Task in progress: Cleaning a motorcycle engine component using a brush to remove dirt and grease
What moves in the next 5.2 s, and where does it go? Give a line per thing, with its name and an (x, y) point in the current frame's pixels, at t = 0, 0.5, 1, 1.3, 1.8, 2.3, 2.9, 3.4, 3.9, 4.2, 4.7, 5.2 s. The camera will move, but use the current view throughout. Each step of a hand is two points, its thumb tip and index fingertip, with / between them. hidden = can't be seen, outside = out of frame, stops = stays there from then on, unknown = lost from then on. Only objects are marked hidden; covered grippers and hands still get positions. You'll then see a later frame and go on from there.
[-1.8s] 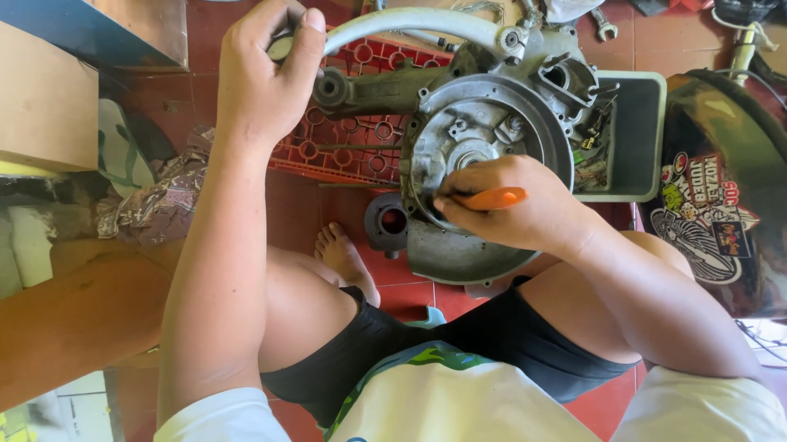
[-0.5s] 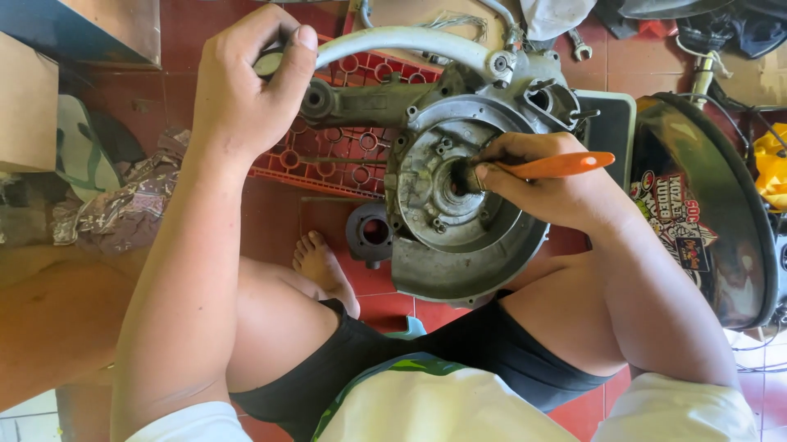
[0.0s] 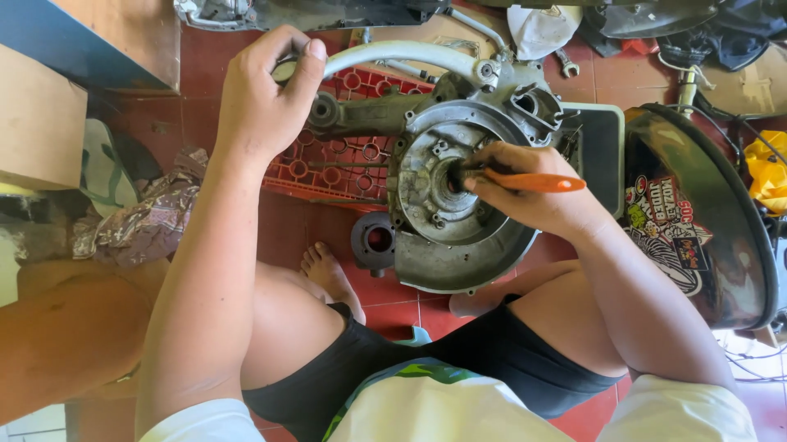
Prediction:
orange-handled paintbrush: (514, 180) (537, 183) (518, 170) (511, 166) (512, 170) (518, 152) (496, 154) (526, 173) (532, 167) (518, 160) (446, 147) (451, 189)
left hand: (319, 45)/(316, 73) (317, 46)/(325, 67) (319, 44)/(326, 65) (318, 46)/(325, 69) (319, 44)/(327, 67) (318, 42)/(323, 65) (319, 47)/(321, 71) (319, 47)/(321, 66) (313, 48)/(320, 65) (305, 43)/(313, 64) (294, 46)/(306, 64) (303, 47)/(318, 65)
right hand: (468, 183)/(474, 166) (491, 191)/(492, 155) (483, 171)/(475, 152) (474, 175)/(467, 150) (475, 175)/(466, 150) (478, 155)/(480, 129) (481, 148)/(479, 131) (485, 184)/(480, 153) (497, 176)/(494, 157) (491, 173)/(487, 152) (453, 168)/(458, 143) (468, 182)/(466, 167)

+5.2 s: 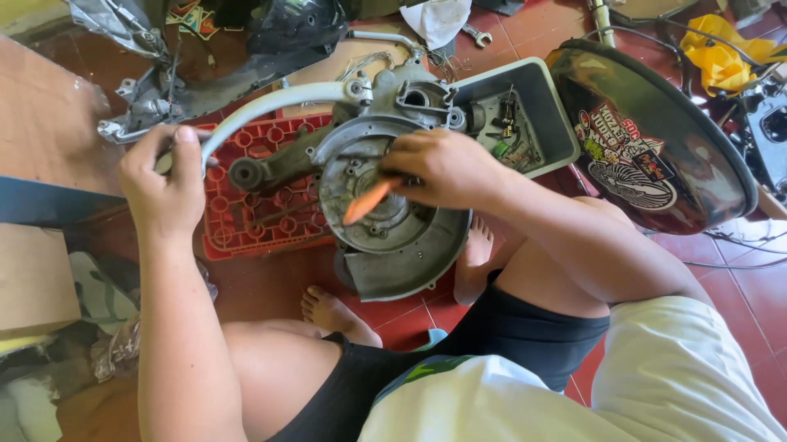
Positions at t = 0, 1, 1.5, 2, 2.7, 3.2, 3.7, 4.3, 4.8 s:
orange-handled paintbrush: (375, 196) (407, 137) (461, 143) (441, 127) (434, 214) (354, 285) (410, 273) (388, 176) (405, 136)
right hand: (386, 184)/(380, 172) (377, 143)/(379, 126) (444, 164)/(459, 157) (435, 159)/(465, 158) (440, 236)/(459, 223) (340, 274)/(328, 272) (400, 289)/(407, 276) (367, 211)/(363, 200) (366, 156)/(372, 146)

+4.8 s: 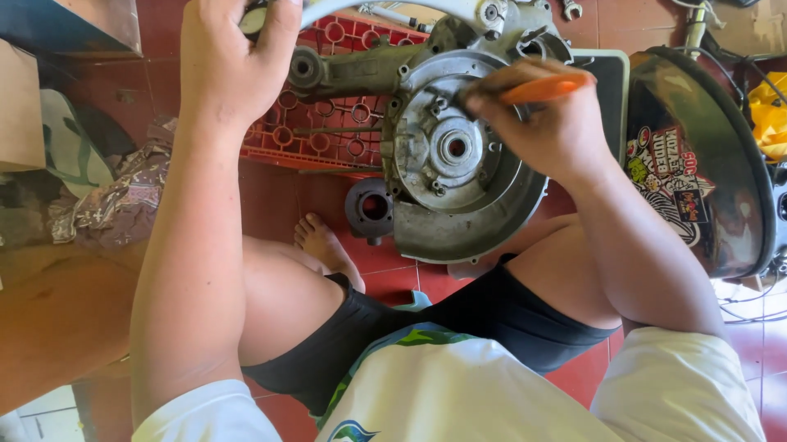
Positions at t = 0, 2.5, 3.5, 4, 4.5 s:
orange-handled paintbrush: (526, 92) outside outside (357, 102) (347, 91)
grey engine crankcase with kick-start lever: (460, 140) (458, 140) (468, 134) (476, 140) (483, 135)
red plastic crate: (330, 108) (330, 108) (312, 126) (310, 120) (307, 114)
left hand: outside/(286, 9) (252, 26)/(280, 35) (265, 86)/(243, 60) (267, 78)/(249, 55) (265, 79)/(252, 59)
right hand: (470, 100)/(481, 90) outside outside (333, 97)/(323, 81) (344, 108)/(371, 98)

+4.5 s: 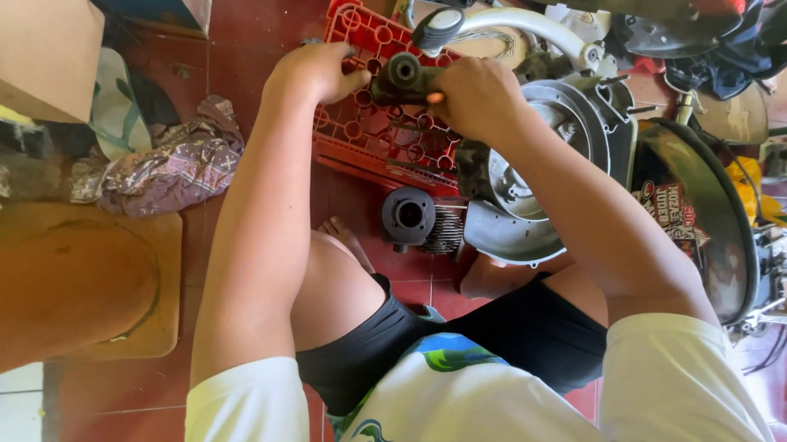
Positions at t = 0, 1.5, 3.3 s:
orange-handled paintbrush: (435, 98) (598, 221) (641, 153)
red plastic crate: (391, 113) (403, 102) (477, 98)
left hand: (369, 74)/(353, 55) (369, 57)/(335, 60) outside/(466, 1)
right hand: (429, 113)/(455, 108) (577, 218)/(590, 219) (623, 146)/(640, 188)

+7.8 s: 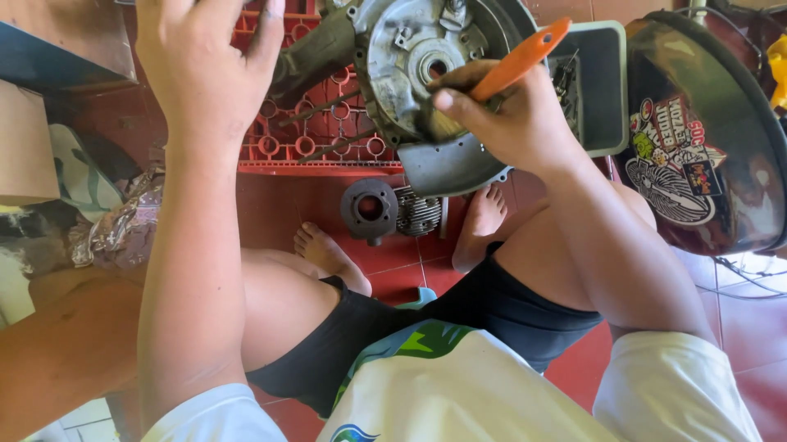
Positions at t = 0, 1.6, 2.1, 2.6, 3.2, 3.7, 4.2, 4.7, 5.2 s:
orange-handled paintbrush: (494, 81) hidden (467, 63) stops
small dark metal nut: hidden hidden hidden hidden hidden hidden hidden (537, 73) (511, 69)

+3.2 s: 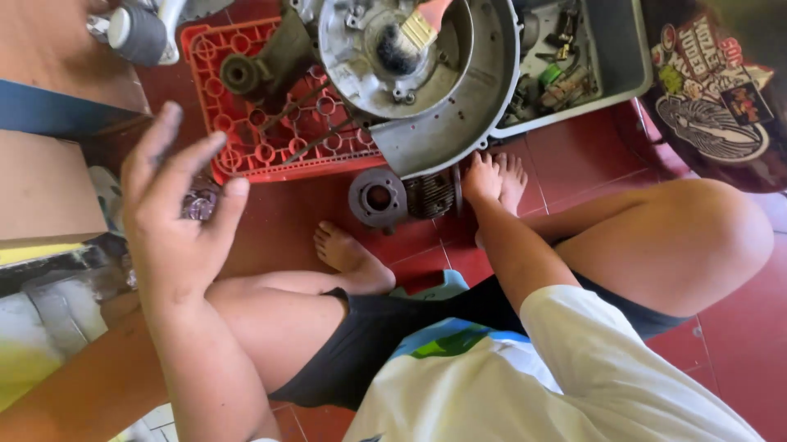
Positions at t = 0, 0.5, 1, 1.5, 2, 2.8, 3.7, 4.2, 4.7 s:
small dark metal nut: hidden hidden hidden (497, 22) (473, 23) (378, 96) (336, 133) (322, 140) (338, 134)
left hand: (234, 172)/(214, 138) (209, 152)/(198, 126) (270, 190)/(257, 143) (264, 201)/(254, 157) (279, 179)/(274, 138) (307, 184)/(300, 142) (296, 196)/(288, 146) (345, 164)/(338, 150) (359, 141)/(342, 134)
right hand: (470, 172)/(493, 158) (479, 167)/(499, 156) (472, 163)/(481, 152) (493, 33)/(503, 22) (475, 33)/(485, 12) (390, 94)/(382, 88) (344, 129)/(343, 124) (326, 136)/(328, 135) (339, 142)/(330, 131)

